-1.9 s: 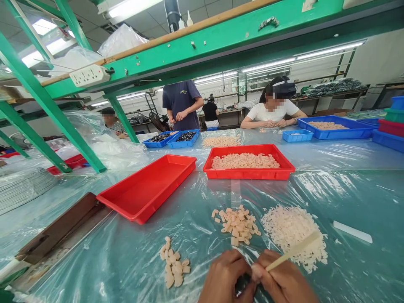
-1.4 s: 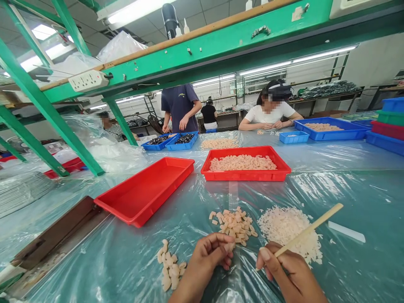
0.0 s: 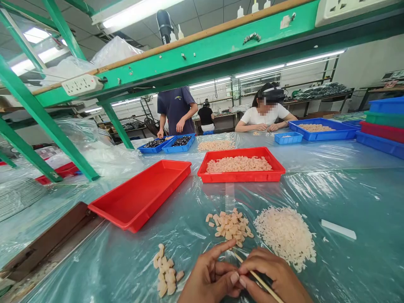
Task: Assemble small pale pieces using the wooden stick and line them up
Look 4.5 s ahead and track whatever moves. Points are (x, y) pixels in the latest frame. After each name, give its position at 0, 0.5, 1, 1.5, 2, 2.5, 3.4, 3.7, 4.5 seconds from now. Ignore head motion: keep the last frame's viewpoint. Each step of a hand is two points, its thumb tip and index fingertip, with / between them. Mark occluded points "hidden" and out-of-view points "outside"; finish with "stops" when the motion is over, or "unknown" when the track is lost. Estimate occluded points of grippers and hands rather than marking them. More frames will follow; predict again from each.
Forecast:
wooden stick: (259, 280) (276, 289) (279, 290) (307, 269) (266, 238) (263, 242) (270, 253) (268, 247) (297, 227)
left hand: (240, 273)/(235, 243) (248, 267)/(245, 255) (250, 273)/(243, 273) (245, 290)/(259, 292) (243, 293)/(252, 288) (247, 290)/(254, 289) (249, 288)/(252, 290) (248, 288)/(253, 289) (250, 282)/(249, 276)
right hand: (245, 275)/(239, 281) (252, 271)/(242, 276) (254, 275)/(245, 282) (280, 227)/(276, 226) (250, 255)/(257, 282) (246, 260)/(253, 285) (244, 268)/(253, 293) (244, 265)/(252, 291) (262, 241)/(262, 264)

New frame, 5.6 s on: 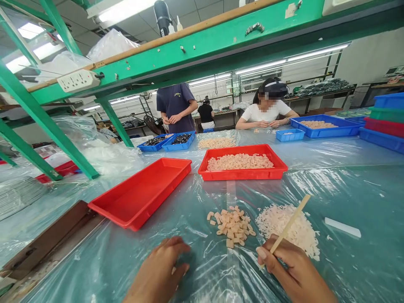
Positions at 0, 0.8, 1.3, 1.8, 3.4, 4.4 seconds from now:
wooden stick: (285, 231) (271, 280) (276, 284) (287, 284) (267, 251) (279, 252)
left hand: (183, 265)/(193, 254) (245, 271)/(247, 265) (253, 275)/(253, 267) (246, 270)/(245, 269) (246, 292)/(253, 291) (246, 292)/(250, 292)
right hand: (259, 247)/(268, 275) (248, 266)/(243, 275) (253, 268)/(248, 278) (262, 269)/(256, 277) (248, 269)/(250, 289) (250, 262)/(255, 284)

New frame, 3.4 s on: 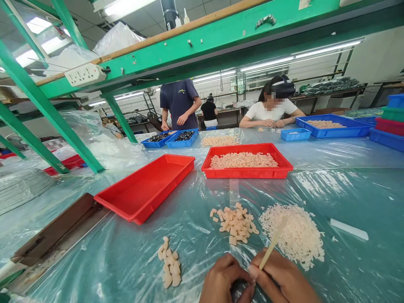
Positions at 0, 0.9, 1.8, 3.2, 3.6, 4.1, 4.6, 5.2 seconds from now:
wooden stick: (270, 248) (283, 249) (290, 232) (272, 276) (294, 280) (320, 261) (267, 239) (259, 256)
small pale piece: hidden hidden hidden (245, 265) (244, 261) (251, 280) hidden hidden
left hand: (248, 287)/(254, 286) (247, 287)/(251, 287) (230, 226)/(227, 212) (252, 271)/(245, 265) (249, 261)/(243, 260) (259, 287)/(261, 276) (253, 284)/(256, 282) (249, 282)/(251, 284)
right hand: (250, 265)/(252, 284) (253, 258)/(257, 280) (259, 246)/(265, 270) (254, 266)/(249, 274) (265, 267)/(260, 274) (290, 224)/(282, 222) (251, 255)/(256, 279) (250, 269)/(251, 285)

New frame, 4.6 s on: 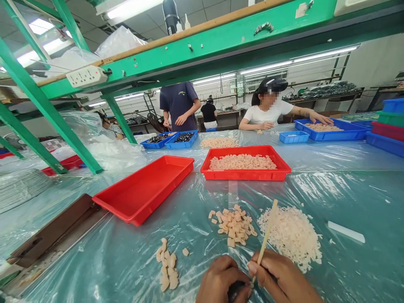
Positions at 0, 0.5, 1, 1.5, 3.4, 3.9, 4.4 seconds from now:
wooden stick: (264, 242) (257, 258) (267, 244) (269, 257) (266, 265) (271, 265) (276, 265)
small pale piece: hidden hidden hidden hidden (217, 260) (243, 270) (234, 256)
left hand: (251, 287)/(254, 285) (247, 285)/(249, 287) (246, 287)/(250, 284) (245, 286)/(248, 287) (219, 260)/(216, 259) (247, 278)/(243, 270) (242, 262)/(239, 261)
right hand: (249, 258)/(254, 282) (248, 271)/(249, 288) (248, 262)/(255, 285) (246, 268)/(250, 289) (253, 251)/(244, 259) unknown

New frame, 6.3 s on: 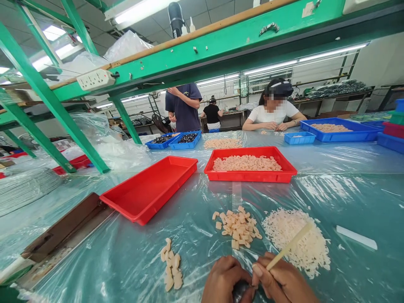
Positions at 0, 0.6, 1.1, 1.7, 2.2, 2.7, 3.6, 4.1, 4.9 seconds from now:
wooden stick: hidden (315, 246) (314, 245) (302, 245) (293, 245) (295, 250) (270, 273) (272, 278) (291, 231)
small pale piece: hidden hidden hidden hidden hidden hidden (247, 266) (247, 272) (253, 282)
left hand: (250, 287)/(254, 284) (249, 288)/(251, 288) (243, 253)/(242, 248) (201, 242)/(209, 228) (168, 260)/(182, 259) (185, 255)/(192, 257) (254, 271)/(248, 266) unknown

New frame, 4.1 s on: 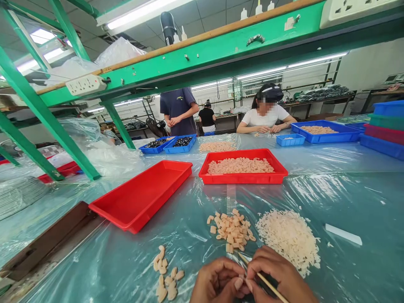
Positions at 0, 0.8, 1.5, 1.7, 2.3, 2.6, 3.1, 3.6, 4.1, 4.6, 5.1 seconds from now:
wooden stick: (266, 282) (283, 233) (258, 260) (264, 257) (269, 245) (267, 268) (299, 230) (297, 231) (285, 235) (300, 260) (264, 285)
small pale piece: (242, 277) (249, 287) hidden hidden hidden hidden (239, 268) (225, 240) hidden hidden hidden
small pale piece: hidden hidden hidden hidden hidden hidden hidden hidden hidden (218, 265) (243, 278)
right hand: (261, 277)/(253, 285) (259, 253)/(255, 264) (250, 273)/(247, 288) (252, 267)/(252, 286) (249, 265)/(256, 290) (247, 277)/(249, 293) (266, 247)/(265, 270) (266, 249)/(268, 275) (260, 253)/(266, 281) (252, 262)/(252, 280) (256, 279)/(249, 284)

